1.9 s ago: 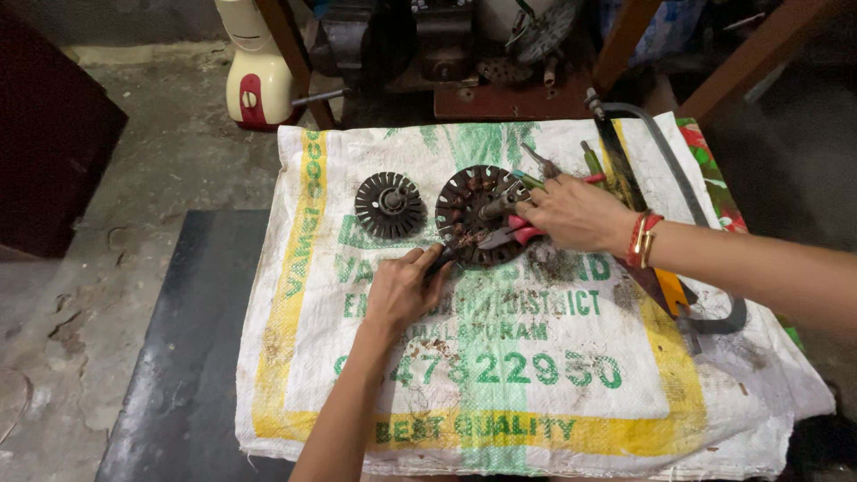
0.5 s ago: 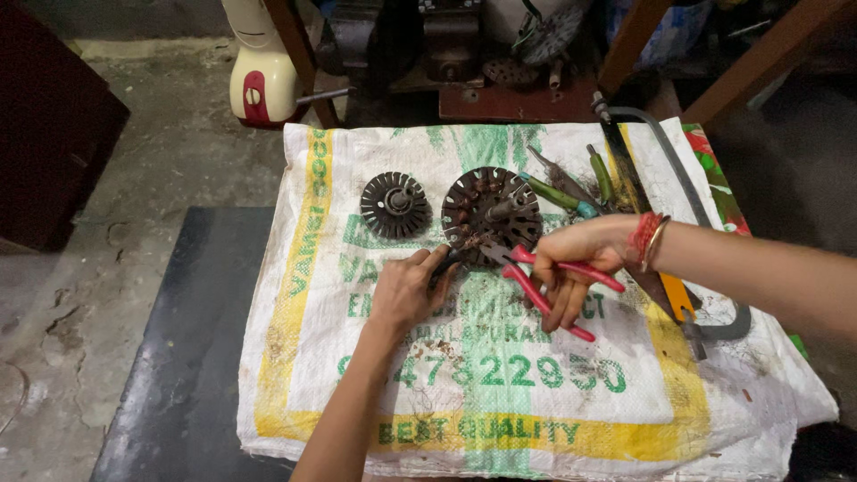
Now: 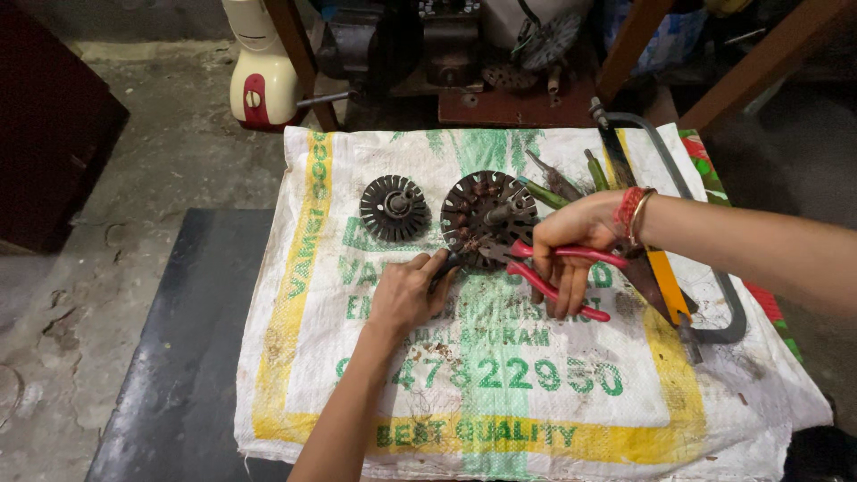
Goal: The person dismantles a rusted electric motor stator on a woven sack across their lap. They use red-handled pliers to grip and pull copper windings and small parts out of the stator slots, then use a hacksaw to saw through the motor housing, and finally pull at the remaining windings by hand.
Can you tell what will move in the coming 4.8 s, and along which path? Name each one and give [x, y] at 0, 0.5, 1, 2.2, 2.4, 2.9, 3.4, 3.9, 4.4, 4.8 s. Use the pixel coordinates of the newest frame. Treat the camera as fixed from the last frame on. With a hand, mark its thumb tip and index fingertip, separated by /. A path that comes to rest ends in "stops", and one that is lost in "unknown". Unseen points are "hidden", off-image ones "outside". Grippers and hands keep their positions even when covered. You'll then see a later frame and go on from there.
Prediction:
red-handled pliers: [533, 265] [533, 266] [529, 259] [527, 247] [519, 245] [525, 244] [538, 236] [527, 245] stops
right hand: [545, 273]/[548, 298] [547, 274]/[550, 293] [525, 269]/[533, 277] [532, 263]/[550, 232] [517, 227]/[532, 213] [532, 237]/[523, 224] [578, 266]/[641, 167] [551, 276]/[623, 181] [545, 267]/[598, 179] [559, 221]/[569, 214]

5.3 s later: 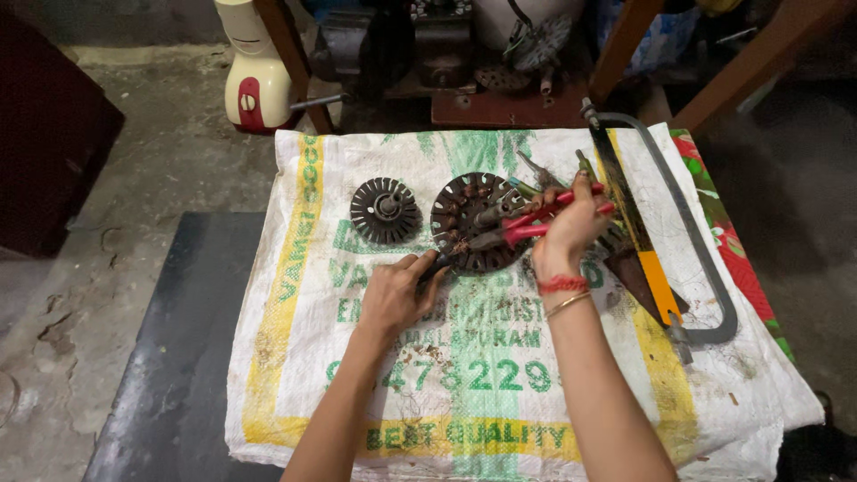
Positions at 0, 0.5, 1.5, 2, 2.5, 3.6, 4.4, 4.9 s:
red-handled pliers: [522, 225] [513, 210] [522, 246] [514, 251] [507, 244] [514, 208] [523, 252] [525, 249]
left hand: [440, 271]/[434, 252] [439, 272]/[434, 255] [440, 271]/[433, 253] [434, 270]/[425, 275] stops
right hand: [584, 175]/[573, 181] [515, 140]/[512, 156] [559, 265]/[611, 184] [529, 281]/[582, 205] [537, 212]/[534, 211] [543, 147]/[537, 157] [566, 247]/[570, 223] [565, 268]/[621, 197]

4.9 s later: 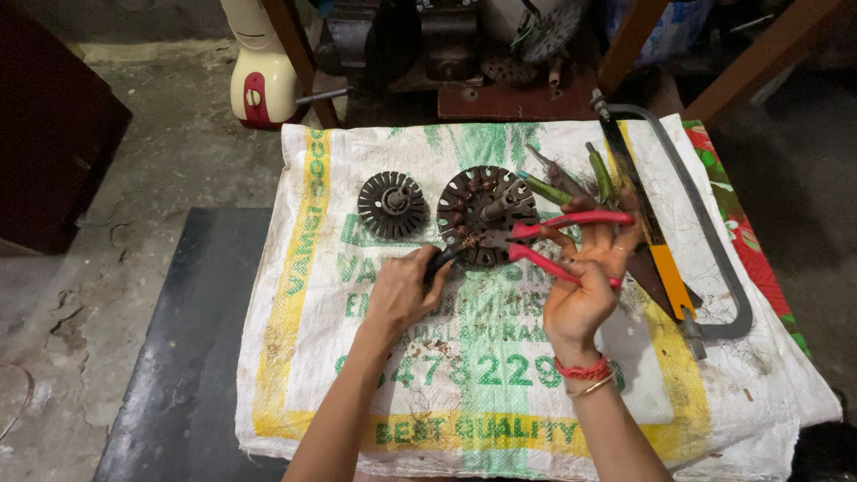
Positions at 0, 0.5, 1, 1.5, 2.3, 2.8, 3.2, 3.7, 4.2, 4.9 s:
red-handled pliers: [533, 244] [528, 248] [511, 252] [514, 232] [524, 208] [526, 271] [548, 272] [525, 253] [523, 254] [526, 237]
right hand: [574, 262]/[631, 190] [554, 271]/[627, 200] [505, 270]/[545, 223] [547, 188]/[546, 194] [566, 150]/[557, 163] [564, 247]/[564, 233] [587, 261]/[593, 226] [551, 265]/[602, 213] [532, 281]/[615, 214] [569, 197]/[558, 197]

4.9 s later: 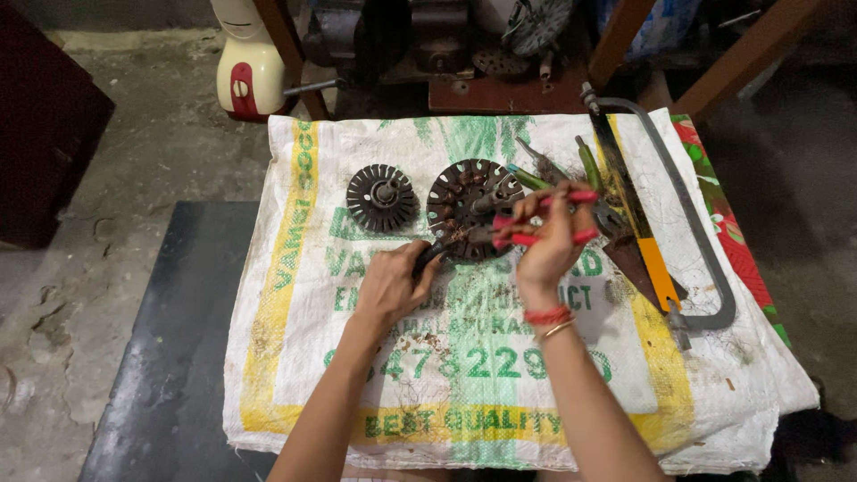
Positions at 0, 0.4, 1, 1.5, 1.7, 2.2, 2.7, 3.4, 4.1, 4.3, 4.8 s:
red-handled pliers: [517, 230] [520, 224] [518, 236] [518, 253] [515, 256] [505, 267] [496, 285] [482, 296] [463, 285] [459, 285] [472, 280]
left hand: [434, 258]/[426, 259] [425, 255]/[423, 254] [423, 253]/[421, 249] [423, 252]/[419, 246] [423, 253]/[419, 247] [428, 251]/[423, 245] stops
right hand: [559, 190]/[548, 191] [580, 187]/[563, 186] [580, 226]/[559, 224] [569, 254]/[573, 240] [526, 288]/[554, 246] [509, 289]/[521, 294] [508, 300]/[482, 290] [507, 319]/[490, 309] [467, 295]/[444, 299] [461, 296]/[442, 297] [477, 279]/[460, 284]

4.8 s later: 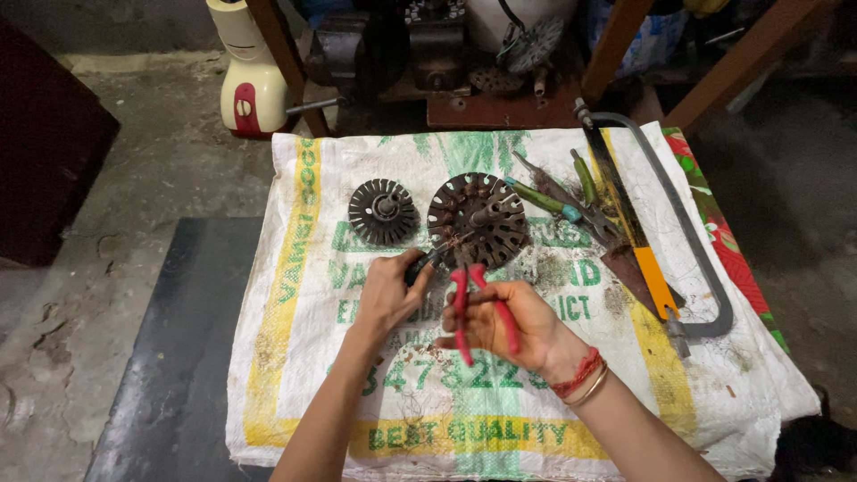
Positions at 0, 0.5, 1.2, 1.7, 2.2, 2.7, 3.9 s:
red-handled pliers: [473, 292] [500, 277] [508, 247] [509, 275] [508, 297] [502, 287] [514, 238]
right hand: [478, 291]/[461, 296] [509, 308]/[515, 308] [543, 242]/[524, 220] [538, 303]/[538, 304] [523, 319]/[522, 323] [520, 315]/[493, 319] [536, 238]/[537, 196]

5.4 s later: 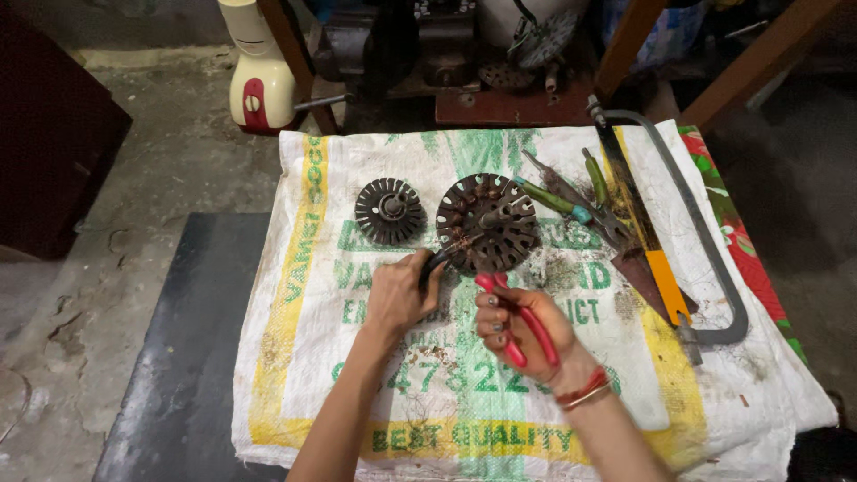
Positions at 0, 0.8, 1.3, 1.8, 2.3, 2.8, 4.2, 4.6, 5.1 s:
red-handled pliers: [501, 297] [496, 305] [490, 302] [500, 284] [522, 261] [526, 251] [494, 278] [499, 270] [516, 237]
black-handled pliers: [434, 262] [434, 260] [435, 260] [439, 261] [433, 262] [431, 257] [428, 246] stops
left hand: [438, 265]/[428, 263] [439, 265]/[431, 261] [439, 264]/[435, 259] [444, 270]/[434, 264] [441, 265]/[434, 264] [438, 261]/[431, 256] [435, 251]/[428, 246] [435, 251]/[426, 246] [435, 253]/[428, 253]
right hand: [500, 287]/[491, 293] [505, 334]/[472, 330] [502, 319]/[468, 326] [517, 293]/[500, 306] [567, 287]/[547, 251] [559, 276]/[549, 246] [492, 306]/[493, 303] [519, 301]/[525, 294] [555, 242]/[534, 217]

